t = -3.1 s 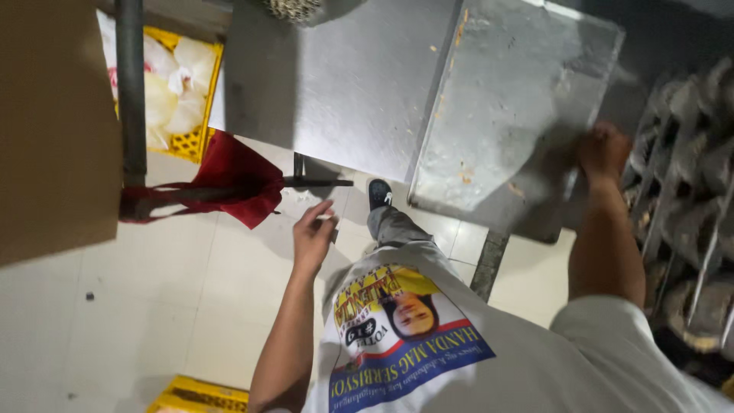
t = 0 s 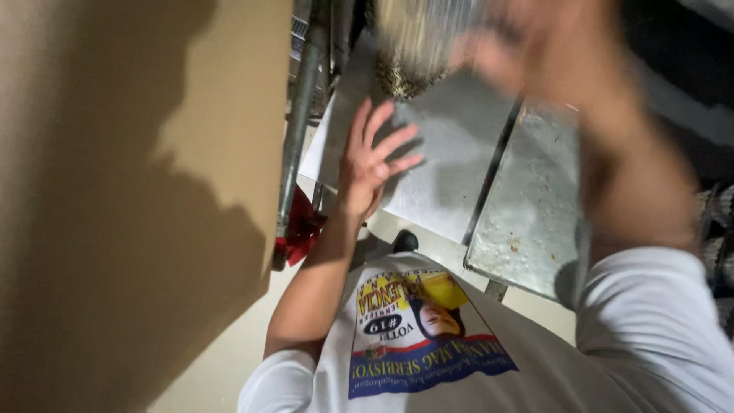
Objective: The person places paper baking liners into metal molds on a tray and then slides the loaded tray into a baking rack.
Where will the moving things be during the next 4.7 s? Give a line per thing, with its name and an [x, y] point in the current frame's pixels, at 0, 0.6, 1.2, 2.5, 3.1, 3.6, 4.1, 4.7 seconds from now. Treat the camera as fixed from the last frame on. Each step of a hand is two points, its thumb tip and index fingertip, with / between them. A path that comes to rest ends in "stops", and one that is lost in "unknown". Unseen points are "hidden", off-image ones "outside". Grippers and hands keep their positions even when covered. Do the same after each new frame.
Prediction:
stack of fluted molds: [424, 32] [473, 173] [490, 176] [505, 177] [465, 181] [483, 198] [500, 203] [486, 196]
fluted metal mold: hidden [535, 150] [550, 126] stops
fluted metal mold: hidden hidden hidden hidden hidden [573, 190] [611, 215] [611, 215]
left hand: [388, 166]/[368, 103] [460, 183]/[455, 146] [480, 186]/[459, 149] [505, 190]/[486, 158] [455, 189]/[446, 163] [476, 206]/[464, 174] [495, 213]/[482, 181] [466, 203]/[460, 175]
right hand: [462, 64]/[484, 31] [522, 199]/[526, 196] [503, 208]/[505, 204] [524, 212]/[533, 197] [513, 196]/[520, 185] [563, 210]/[563, 209] [541, 215]/[554, 197] [500, 222]/[499, 217]

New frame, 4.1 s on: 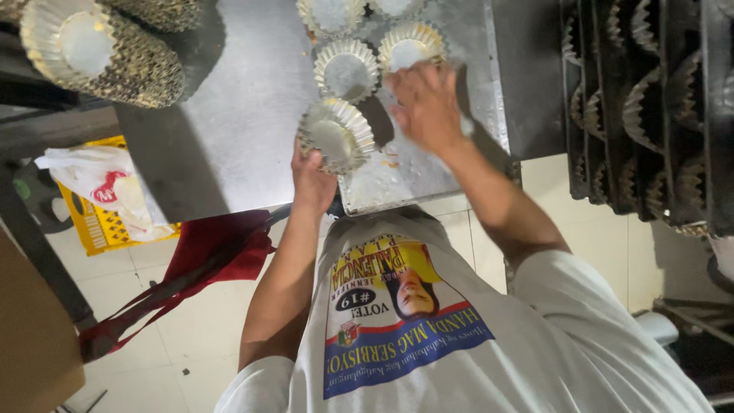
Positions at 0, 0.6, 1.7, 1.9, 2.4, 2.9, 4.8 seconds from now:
stack of fluted molds: [335, 135] [307, 143] [303, 163] [313, 162] [292, 170] hidden hidden
fluted metal mold: hidden hidden [361, 128] [408, 114] stops
left hand: [320, 156]/[313, 121] [297, 160]/[289, 129] [282, 180]/[290, 142] [291, 181]/[302, 144] [275, 183]/[278, 157] [321, 188]/[345, 176] [184, 68]/[92, 55]
right hand: [397, 113]/[393, 86] [321, 167]/[321, 160] [367, 163]/[359, 160] [384, 157]/[386, 148] [344, 183]/[341, 177] [439, 182]/[433, 178] unknown

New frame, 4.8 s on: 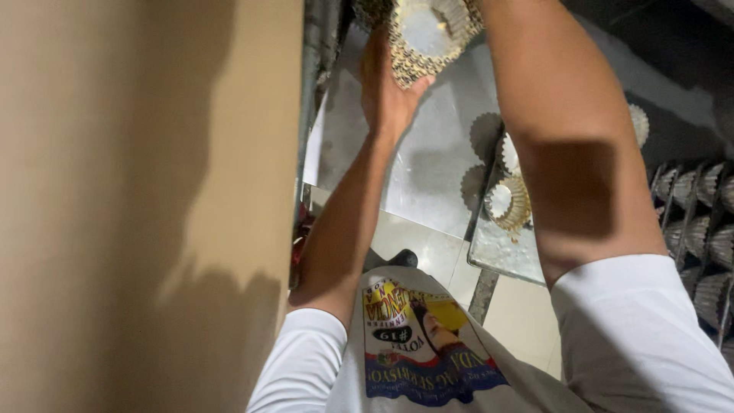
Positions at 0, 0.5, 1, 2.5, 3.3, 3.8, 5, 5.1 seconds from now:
metal baking tray: [522, 218] [522, 218] [522, 218] [522, 218] [522, 218] [522, 218] [583, 296] [642, 329]
stack of fluted molds: [434, 25] [434, 34] [454, 71] [449, 272] [428, 234] [423, 206] stops
fluted metal mold: hidden hidden hidden hidden [668, 346] [698, 338] outside outside
left hand: [432, 81]/[383, 27] [434, 80]/[384, 27] [396, 153]/[369, 96] [423, 277]/[427, 249] [398, 239]/[400, 212] [386, 225]/[378, 222] [453, 391]/[465, 377] outside

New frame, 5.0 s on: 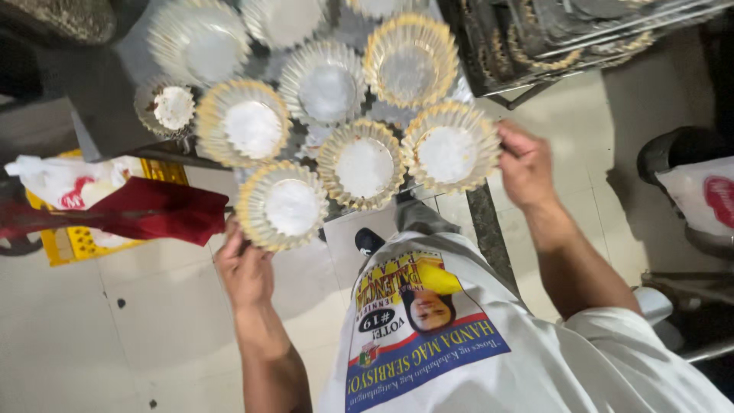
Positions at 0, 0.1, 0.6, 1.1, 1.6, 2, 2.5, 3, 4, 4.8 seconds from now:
metal baking tray: [321, 75] [330, 55] outside outside hidden hidden hidden hidden hidden hidden
left hand: [264, 239]/[258, 219] [254, 239]/[251, 218] [482, 64]/[500, 25] [547, 16]/outside [342, 218]/[316, 208] outside outside outside outside [186, 323]/[191, 303]
right hand: [499, 154]/[481, 133] [536, 143]/[525, 118] outside outside [577, 37]/[577, 33] [298, 222]/[298, 215] outside outside outside outside

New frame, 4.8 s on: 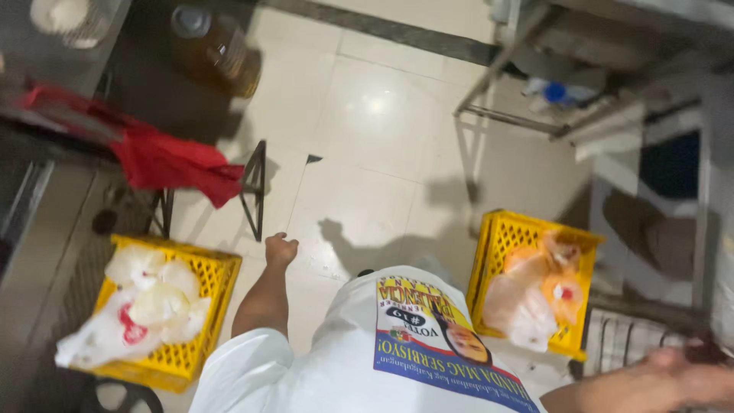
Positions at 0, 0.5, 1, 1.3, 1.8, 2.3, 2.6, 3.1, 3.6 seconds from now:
metal baking tray with crumbs: [583, 163] outside outside outside stops
stack of fluted molds: [69, 14] [69, 14] [69, 14] outside outside outside outside outside outside
left hand: [298, 240]/[286, 232] [269, 171]/[247, 162] [146, 35]/[75, 51] [110, 20]/[34, 34] outside [51, 7]/[61, 23] outside/[49, 12] [53, 13]/[58, 29] outside
right hand: [686, 348]/[681, 332] outside outside outside/[199, 6] outside outside outside outside outside

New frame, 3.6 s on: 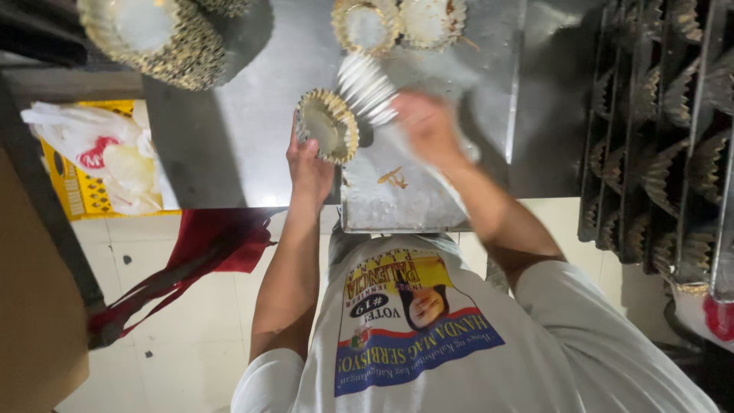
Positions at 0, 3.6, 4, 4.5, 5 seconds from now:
stack of fluted molds: hidden [176, 26] [263, 135] [310, 160] [360, 175]
fluted metal mold: [367, 87] [473, 22] stops
left hand: [317, 142]/[305, 107] [221, 56]/[134, 44] [256, 169]/[240, 108] [289, 176]/[290, 143] [350, 188]/[342, 149]
right hand: [400, 110]/[388, 98] [240, 14]/outside [273, 183]/[274, 163] [351, 128]/[349, 117] [437, 181]/[435, 175]

